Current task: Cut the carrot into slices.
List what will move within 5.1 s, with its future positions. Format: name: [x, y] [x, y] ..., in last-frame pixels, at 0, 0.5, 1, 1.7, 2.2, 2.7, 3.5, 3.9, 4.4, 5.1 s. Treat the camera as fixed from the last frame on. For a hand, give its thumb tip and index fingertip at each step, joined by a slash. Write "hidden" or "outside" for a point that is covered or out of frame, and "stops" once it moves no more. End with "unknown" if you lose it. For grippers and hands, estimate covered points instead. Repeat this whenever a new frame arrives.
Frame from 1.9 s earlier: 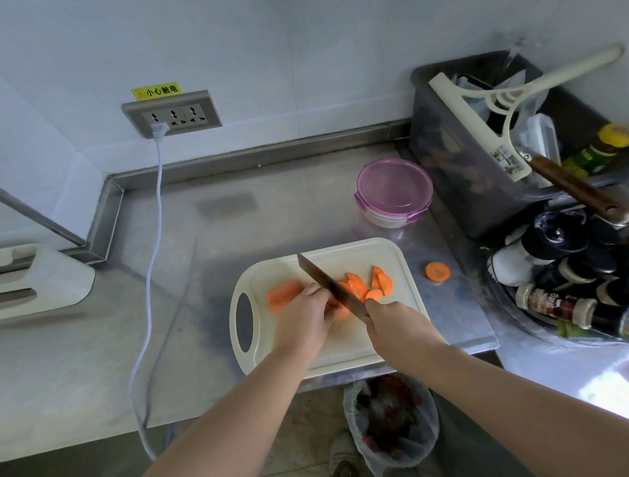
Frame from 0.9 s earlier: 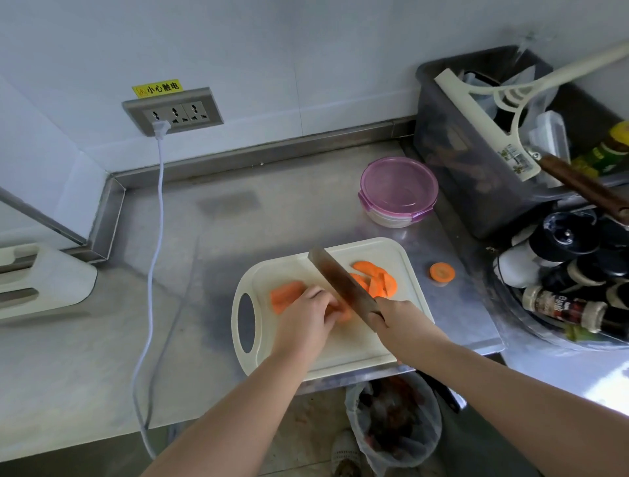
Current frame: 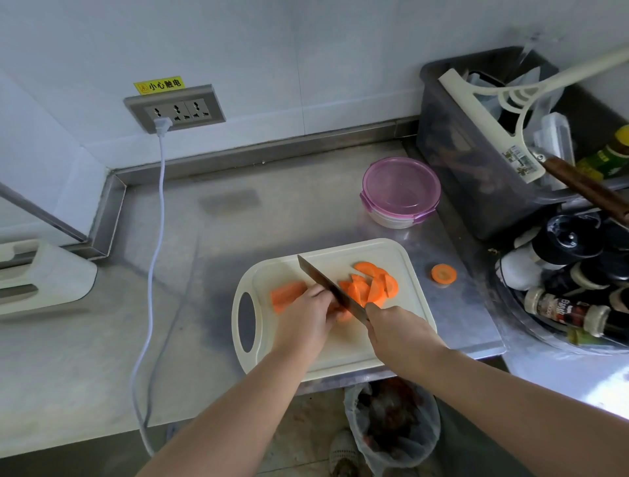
kitchen knife: [340, 294] [349, 294] [348, 290] [344, 293] [350, 287] [344, 294] [339, 293] [353, 290] [345, 292] [340, 295]

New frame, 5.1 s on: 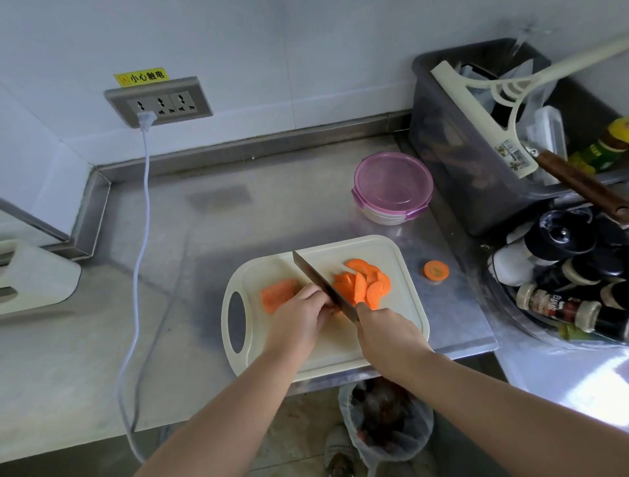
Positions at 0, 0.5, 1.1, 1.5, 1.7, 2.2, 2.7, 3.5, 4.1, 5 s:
kitchen knife: [332, 293] [337, 292] [335, 287] [334, 289] [335, 292] [337, 284] [330, 290] [329, 292] [345, 285] [368, 297]
left hand: [327, 307]/[331, 304] [328, 308]/[330, 307] [331, 304]/[331, 304] [330, 306]/[330, 304] [329, 306]/[331, 303] [329, 308]/[329, 308] [331, 303]/[329, 302] [322, 307]/[327, 303] [329, 302]/[332, 303] [343, 267]/[348, 264]
right hand: [364, 319]/[360, 316] [360, 314]/[363, 316] [362, 313]/[362, 308] [363, 314]/[361, 310] [364, 318]/[362, 313] [365, 311]/[359, 302] [361, 315]/[358, 312] [364, 325]/[356, 312] [365, 302]/[367, 302] [408, 328]/[394, 303]

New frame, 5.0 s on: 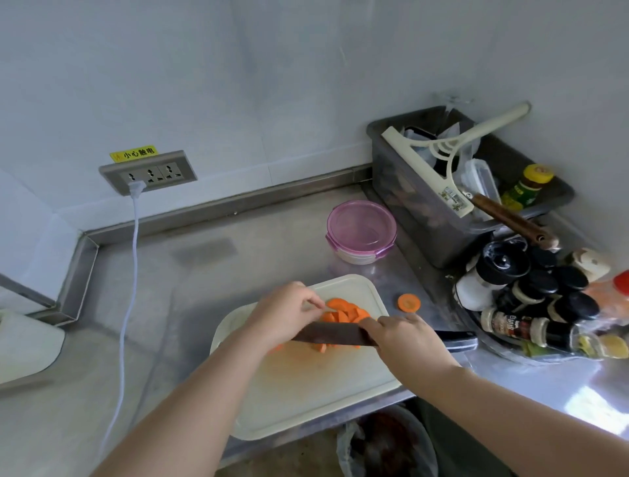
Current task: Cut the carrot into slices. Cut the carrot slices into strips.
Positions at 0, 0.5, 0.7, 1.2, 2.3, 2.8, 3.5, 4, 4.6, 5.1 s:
kitchen knife: [347, 334] [387, 292] [387, 293] [383, 300] [347, 311] [336, 326] [304, 347] [358, 315] [359, 317] [357, 320]
pile of carrot slices: [344, 314] [344, 314] [344, 314] [344, 314] [344, 314] [327, 340] [289, 360] [279, 350] stops
small stack of carrot slices: [319, 346] [324, 335] [325, 334] [324, 336] [292, 360] [285, 365] [267, 365] [328, 326] [342, 322] [344, 323]
left hand: [321, 308]/[325, 305] [327, 334]/[331, 301] [327, 330]/[332, 309] [324, 331]/[330, 320] [299, 357]/[292, 354] [292, 360]/[287, 359] [275, 361]/[273, 359] [333, 320]/[325, 321] [344, 329]/[342, 326] [343, 327]/[334, 315]
right hand: [386, 361]/[371, 338] [408, 318]/[414, 324] [411, 322]/[417, 326] [405, 326]/[415, 328] [370, 335]/[376, 349] [362, 360]/[360, 352] [312, 377]/[315, 378] [370, 336]/[376, 348] [374, 339]/[376, 346] [376, 344]/[374, 344]

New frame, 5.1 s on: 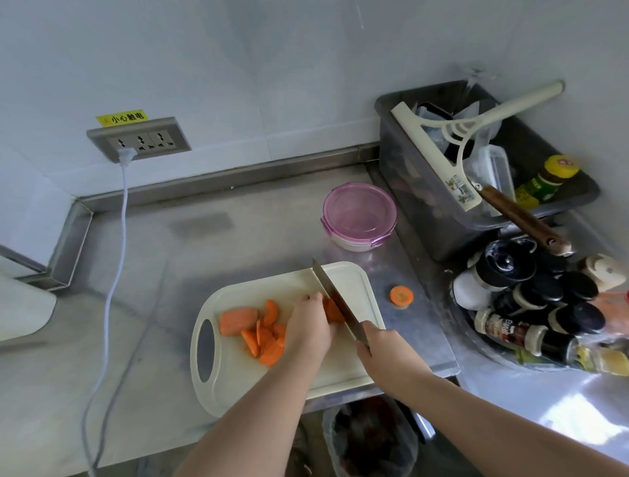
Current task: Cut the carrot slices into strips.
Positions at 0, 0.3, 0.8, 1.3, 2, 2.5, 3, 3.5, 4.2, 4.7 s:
kitchen knife: [345, 310] [341, 307] [340, 307] [339, 307] [333, 303] stops
right hand: [361, 336]/[360, 335] [361, 339]/[359, 335] [360, 337]/[355, 330] [374, 352]/[362, 338] [371, 340]/[354, 310] [369, 346]/[357, 315] [364, 348]/[354, 313] [368, 342]/[355, 324] [359, 342]/[351, 324] [362, 338]/[355, 324]

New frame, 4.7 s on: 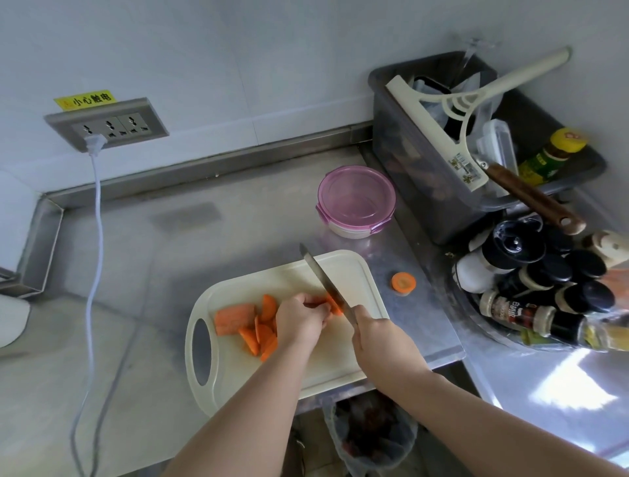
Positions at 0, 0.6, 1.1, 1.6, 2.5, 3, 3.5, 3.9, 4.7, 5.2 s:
kitchen knife: [335, 294] [328, 296] [330, 298] [331, 293] [343, 314] [343, 311] [373, 286] [375, 294] [351, 303] [350, 302]
left hand: [327, 305]/[327, 301] [327, 307]/[327, 301] [328, 307]/[327, 303] [325, 305]/[329, 303] [336, 280]/[339, 283] [340, 270]/[348, 278] [307, 281]/[331, 267] [326, 301]/[342, 288] [335, 315]/[329, 304] [336, 311]/[330, 301]
right hand: [367, 328]/[358, 314] [354, 326]/[347, 320] [360, 334]/[352, 313] [371, 331]/[357, 315] [373, 338]/[353, 311] [377, 338]/[357, 313] [404, 314]/[396, 300] [408, 325]/[400, 313] [379, 332]/[372, 325] [379, 336]/[371, 325]

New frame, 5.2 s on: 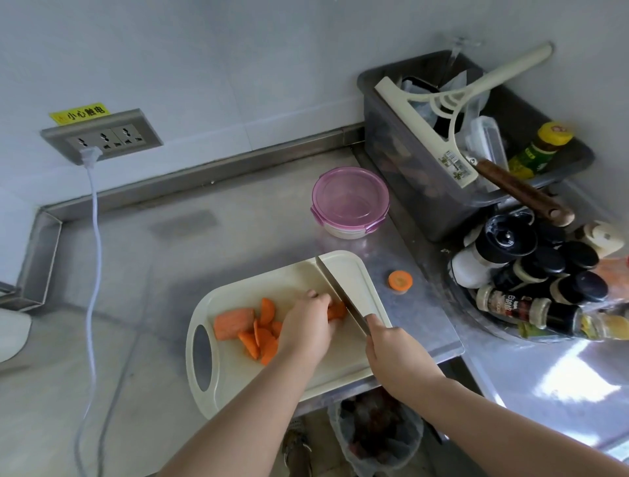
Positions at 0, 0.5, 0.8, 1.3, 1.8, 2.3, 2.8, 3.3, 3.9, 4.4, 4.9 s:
kitchen knife: [348, 302] [348, 301] [347, 300] [347, 301] [351, 300] [344, 304] [344, 304] [342, 303] [351, 299] [338, 305] [336, 309]
right hand: [378, 335]/[369, 324] [376, 336]/[369, 324] [376, 336]/[367, 320] [380, 339]/[370, 318] [385, 335]/[373, 312] [387, 348]/[370, 323] [382, 347]/[369, 317] [383, 350]/[368, 319] [378, 329]/[372, 322] [383, 348]/[366, 328] [378, 351]/[361, 319]

